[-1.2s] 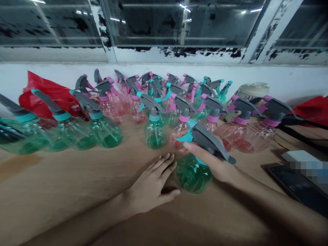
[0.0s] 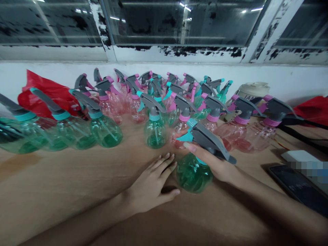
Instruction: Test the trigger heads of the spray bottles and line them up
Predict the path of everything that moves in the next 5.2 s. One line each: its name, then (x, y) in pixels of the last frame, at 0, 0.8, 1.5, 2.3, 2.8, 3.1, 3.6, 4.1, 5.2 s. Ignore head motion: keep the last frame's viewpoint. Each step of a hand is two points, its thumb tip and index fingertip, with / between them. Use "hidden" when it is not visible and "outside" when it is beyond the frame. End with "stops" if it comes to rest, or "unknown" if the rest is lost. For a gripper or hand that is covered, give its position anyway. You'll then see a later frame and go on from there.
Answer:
right hand: (185, 147)/(178, 137) (186, 146)/(179, 137) (185, 147)/(179, 135) (187, 149)/(186, 148) (185, 151)/(177, 135) (185, 150)/(180, 135) (185, 150)/(179, 135) (185, 146)/(184, 142) (182, 154)/(176, 139)

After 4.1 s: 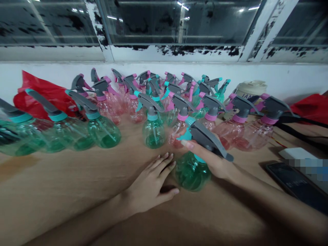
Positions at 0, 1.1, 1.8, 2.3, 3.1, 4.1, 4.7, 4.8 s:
green spray bottle with grey trigger: (195, 165) (190, 170) (128, 179) (120, 148) (126, 129) (128, 126) stops
green spray bottle with grey trigger: (153, 129) (153, 129) (153, 129) (153, 129) (152, 133) (179, 169) (202, 171) (205, 171)
left hand: (178, 193)/(175, 163) (179, 195)/(176, 163) (134, 192)/(124, 160) (120, 156)/(113, 139) (125, 134)/(117, 123) (187, 200)/(174, 160) (205, 203)/(196, 159) (194, 196)/(190, 156)
right hand: (183, 146)/(182, 142) (180, 153)/(173, 139) (90, 165)/(100, 150) (124, 106)/(143, 95) (132, 106)/(151, 110) (195, 198)/(182, 144) (206, 155)/(200, 147) (204, 151)/(198, 141)

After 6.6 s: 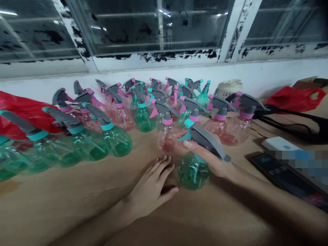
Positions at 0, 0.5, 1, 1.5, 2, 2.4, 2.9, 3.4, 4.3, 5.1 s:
right hand: (184, 145)/(181, 140) (183, 147)/(180, 139) (184, 147)/(180, 139) (184, 148)/(181, 144) (183, 153)/(179, 145) (183, 151)/(182, 147) (187, 146)/(180, 139) stops

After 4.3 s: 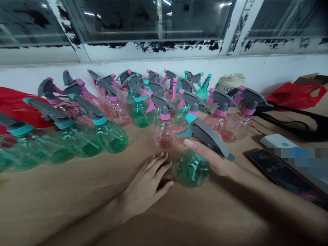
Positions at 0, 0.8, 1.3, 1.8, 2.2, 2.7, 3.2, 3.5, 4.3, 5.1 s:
right hand: (183, 144)/(180, 136) (183, 145)/(179, 135) (183, 145)/(179, 136) (183, 144)/(182, 144) (184, 147)/(180, 140) (184, 146)/(180, 140) (183, 146)/(178, 136) stops

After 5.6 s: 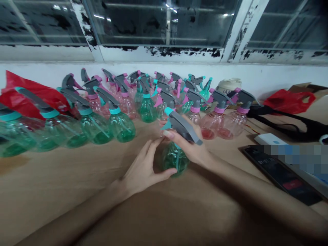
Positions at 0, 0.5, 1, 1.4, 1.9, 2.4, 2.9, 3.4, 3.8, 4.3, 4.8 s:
green spray bottle with grey trigger: (176, 152) (149, 146) (145, 128) (146, 121) stops
pink spray bottle with grey trigger: (166, 115) (166, 115) (166, 115) (168, 123) (168, 124) (192, 149) (221, 170) (225, 167) (215, 144) (203, 140) (203, 138)
left hand: (173, 168)/(165, 137) (153, 154)/(143, 137) (148, 132)/(139, 122) (146, 129)/(136, 118) (145, 128)/(137, 116) (180, 159)/(169, 136) (208, 186)/(203, 152) (212, 197)/(203, 154) (184, 177)/(182, 147) (183, 173)/(179, 149) (183, 171)/(179, 150)
right hand: (164, 136)/(166, 127) (136, 143)/(144, 112) (172, 121)/(177, 114) (165, 121)/(177, 110) (162, 120)/(173, 116) (184, 151)/(193, 138) (217, 176)/(210, 145) (215, 146)/(213, 145) (202, 130)/(195, 125) (192, 128)/(186, 123) (191, 129)/(188, 123)

